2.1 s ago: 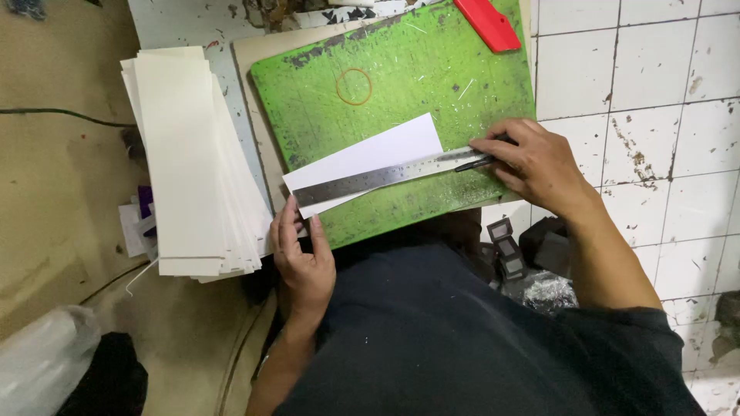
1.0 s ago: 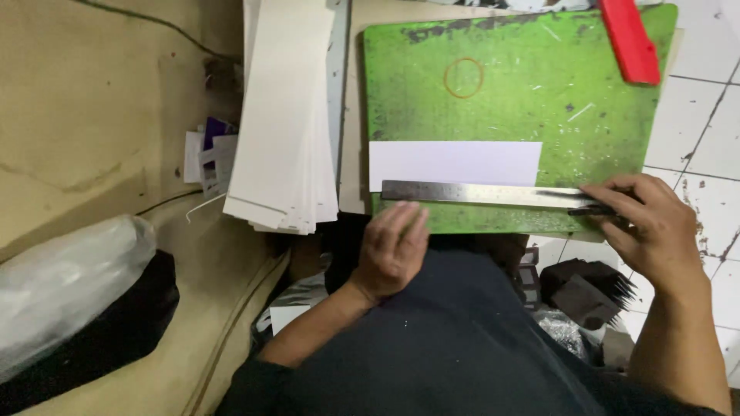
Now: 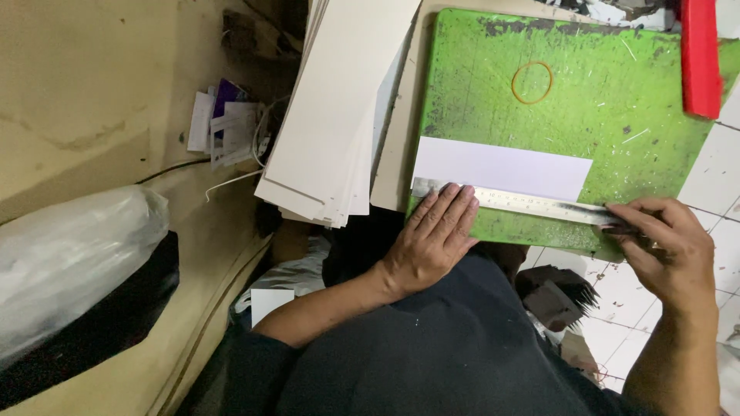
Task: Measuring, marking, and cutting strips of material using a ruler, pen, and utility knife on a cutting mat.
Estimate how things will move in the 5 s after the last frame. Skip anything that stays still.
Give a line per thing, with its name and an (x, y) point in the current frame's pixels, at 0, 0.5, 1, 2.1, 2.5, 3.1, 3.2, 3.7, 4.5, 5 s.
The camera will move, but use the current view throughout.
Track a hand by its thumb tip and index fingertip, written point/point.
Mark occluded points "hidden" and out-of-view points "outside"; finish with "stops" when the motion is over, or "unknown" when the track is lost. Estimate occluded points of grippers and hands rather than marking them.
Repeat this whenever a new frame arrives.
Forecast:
steel ruler: (533, 205) (533, 204) (533, 203) (552, 201) (552, 201) (552, 201) (552, 201) (552, 201) (552, 201) (544, 202)
black pen: (629, 231) (624, 229) (623, 227) (586, 195) (578, 195) (577, 194) (578, 195) (578, 195) (578, 197) (595, 228)
left hand: (482, 236)/(477, 202) (482, 236)/(477, 201) (482, 236)/(477, 199) (485, 235)/(492, 201) (486, 236)/(492, 202) (485, 235)/(492, 201) (485, 235)/(492, 201) (485, 234)/(492, 202) (485, 235)/(491, 201) (480, 236)/(486, 204)
right hand: (625, 234)/(614, 206) (624, 233)/(613, 203) (622, 232)/(613, 202) (521, 191)/(529, 186) (518, 192)/(524, 187) (519, 191)/(525, 187) (519, 190)/(524, 186) (520, 191)/(524, 187) (518, 192)/(522, 188) (586, 223)/(602, 195)

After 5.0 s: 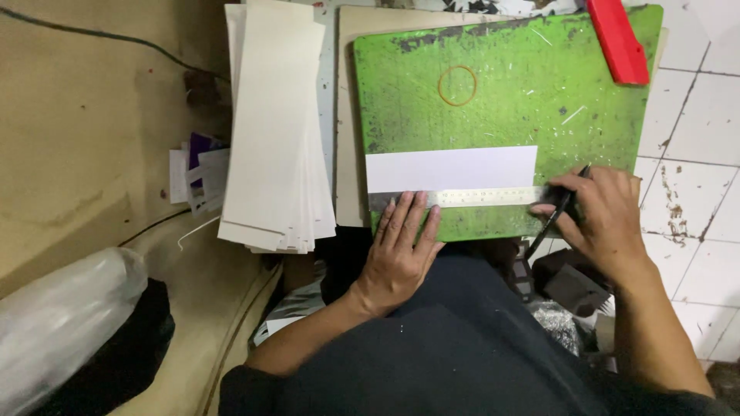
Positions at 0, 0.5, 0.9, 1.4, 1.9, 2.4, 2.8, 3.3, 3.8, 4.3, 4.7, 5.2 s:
steel ruler: (497, 196) (525, 157) (499, 164) stops
black pen: (557, 213) (634, 199) (594, 185) (587, 182) (579, 181) (577, 184) (575, 184) (572, 184) (629, 177) (537, 143) (528, 145) (525, 145)
left hand: (444, 239)/(440, 209) (428, 238)/(447, 217) (447, 220)/(434, 177) (449, 216)/(425, 172) (449, 216)/(423, 173) (450, 216)/(424, 172) (449, 216)/(423, 172) (448, 216)/(420, 173) (448, 214)/(422, 173) stops
right hand: (548, 209)/(556, 180) (578, 181)/(591, 167) (548, 178)/(546, 150) (544, 174)/(541, 147) (544, 167)/(542, 141) (543, 168)/(541, 143) (540, 167)/(539, 143) (539, 166)/(540, 143) (579, 150)/(570, 119) (472, 155)/(474, 146) (467, 152)/(468, 146) (468, 150)/(467, 146)

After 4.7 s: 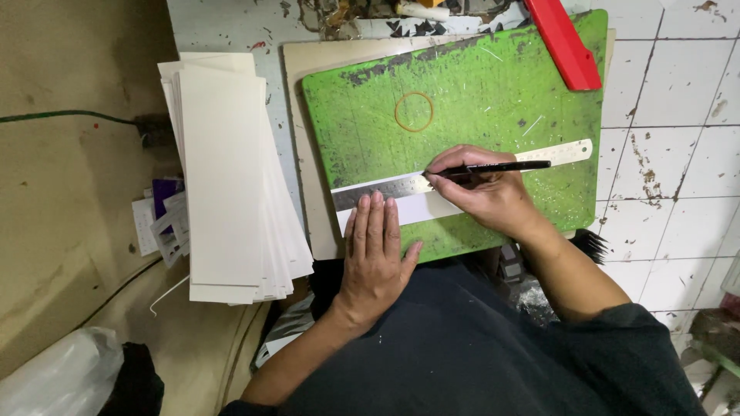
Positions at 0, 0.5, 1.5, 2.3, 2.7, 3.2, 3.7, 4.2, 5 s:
white paper strip: (416, 198) (416, 198) (416, 198) (416, 198) (416, 198) (415, 199) (412, 195) (424, 192) (428, 181)
steel ruler: (464, 176) (464, 176) (464, 176) (464, 176) (464, 172) (461, 160) (471, 162) (462, 250) (467, 246)
black pen: (488, 168) (485, 168) (485, 168) (520, 192) (515, 178) (519, 185) (558, 225) (518, 306) (519, 289)
left hand: (420, 238)/(393, 203) (420, 238)/(393, 202) (421, 239)/(394, 202) (421, 240)/(393, 204) (419, 242)/(394, 206) (387, 231)/(355, 182) (393, 229)/(343, 200) (409, 228)/(372, 207) (403, 209)/(382, 202)
right hand: (430, 179)/(430, 174) (430, 177)/(429, 174) (429, 176)/(428, 173) (501, 161)/(497, 152) (493, 177)/(494, 150) (497, 179)/(504, 162) (531, 206)/(536, 202) (495, 297)/(501, 269) (500, 283)/(504, 256)

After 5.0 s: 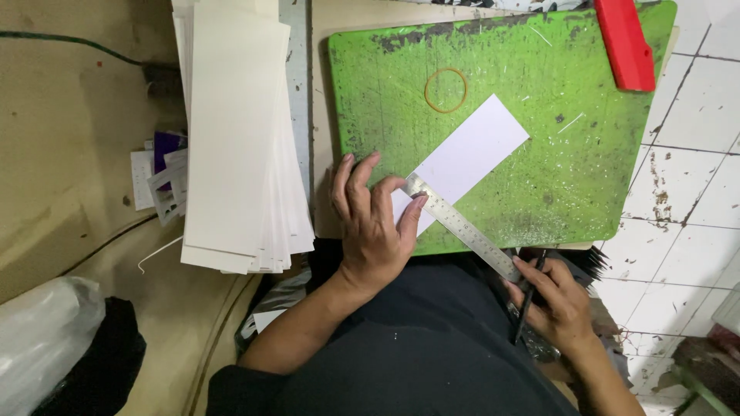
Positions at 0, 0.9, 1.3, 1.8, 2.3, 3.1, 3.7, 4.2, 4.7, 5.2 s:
white paper strip: (453, 168) (453, 168) (453, 168) (453, 168) (453, 168) (453, 168) (453, 168) (450, 175) (478, 156) (483, 153)
steel ruler: (480, 244) (479, 247) (488, 252) (487, 253) (488, 252) (488, 251) (487, 252) (491, 242) (488, 258) (466, 271)
black pen: (528, 296) (575, 309) (551, 213) (521, 206) (520, 206) (518, 207) (536, 208) (537, 305) (531, 314) (512, 309)
left hand: (422, 195)/(400, 185) (421, 194)/(400, 185) (428, 196)/(404, 183) (430, 195)/(404, 183) (429, 194)/(403, 182) (430, 195)/(404, 183) (429, 194)/(403, 183) (422, 222)/(390, 197) (434, 231)/(394, 199) (420, 223)/(390, 203)
right hand: (507, 287)/(517, 259) (550, 278)/(554, 253) (473, 215)/(477, 204) (456, 205)/(461, 199) (456, 203)/(461, 198) (456, 202)/(457, 198) (461, 202)/(467, 195) (513, 282)/(525, 264) (509, 297)/(519, 278) (488, 302)/(495, 278)

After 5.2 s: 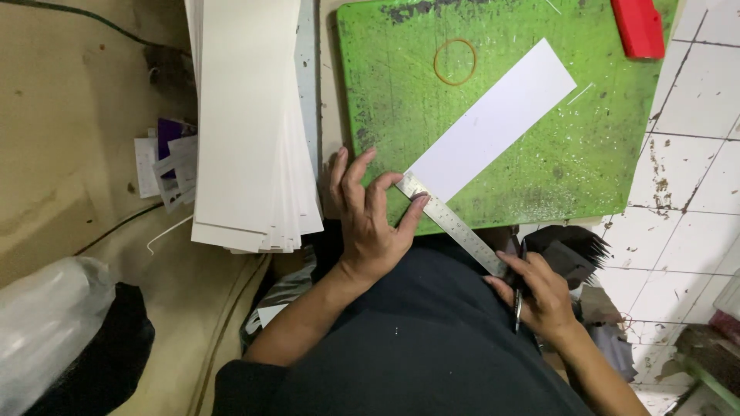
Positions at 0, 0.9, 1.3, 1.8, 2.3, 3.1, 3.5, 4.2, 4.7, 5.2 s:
steel ruler: (474, 245) (473, 245) (471, 241) (473, 246) (471, 244) (471, 245) (471, 245) (472, 239) outside outside
black pen: (519, 285) (526, 285) (557, 221) (511, 201) (509, 203) (508, 204) (506, 204) (520, 285) (438, 25) outside
left hand: (427, 197)/(397, 177) (421, 191)/(394, 177) (423, 188)/(398, 175) (425, 191)/(399, 176) (425, 191)/(401, 177) (426, 192)/(401, 178) (426, 192)/(401, 178) (424, 198)/(398, 184) (400, 240)/(377, 216) (411, 227)/(390, 204)
right hand: (495, 280)/(501, 255) (498, 278)/(506, 249) (489, 208)/(482, 206) (446, 202)/(449, 194) (447, 199)/(448, 195) (448, 199)/(448, 197) (449, 200)/(447, 198) (495, 270)/(501, 247) outside outside

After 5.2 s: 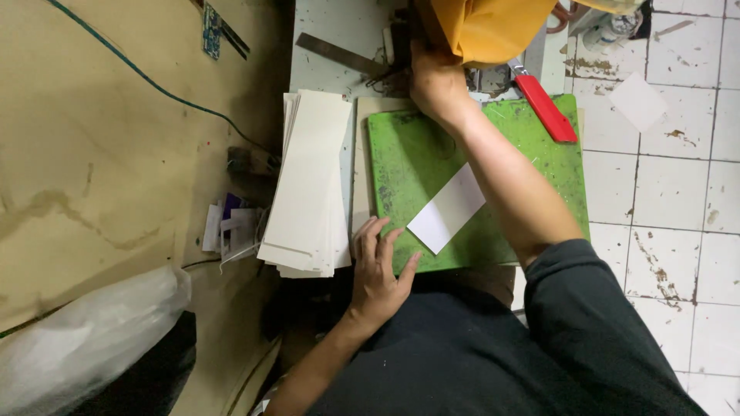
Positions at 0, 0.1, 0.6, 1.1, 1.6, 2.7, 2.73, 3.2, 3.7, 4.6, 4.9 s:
white paper strip: (466, 192) (466, 192) (465, 198) (522, 195) (482, 200) (511, 189) (518, 189) (546, 197) stops
off-white paper strip: (308, 172) (308, 172) (308, 172) (308, 172) (317, 173) (359, 160) (371, 162) (407, 193) (405, 198) (439, 207) (440, 203)
left hand: (418, 250)/(402, 231) (418, 249)/(402, 228) (438, 241)/(417, 215) (466, 243)/(456, 233) (339, 209)/(280, 182) (390, 189)/(363, 172) (401, 192)/(375, 172) (438, 212)/(433, 202) (434, 214)/(423, 196) (458, 224)/(439, 255) (458, 221)/(437, 251)
right hand: (427, 70)/(412, 42) (430, 90)/(422, 72) (460, 156)/(462, 152) (499, 237)/(496, 236) (468, 239)/(472, 247) (499, 219)/(501, 224) (505, 220)/(507, 225) (536, 220)/(535, 222) (536, 219)/(536, 222) (535, 225)/(530, 215) (534, 225)/(531, 216)

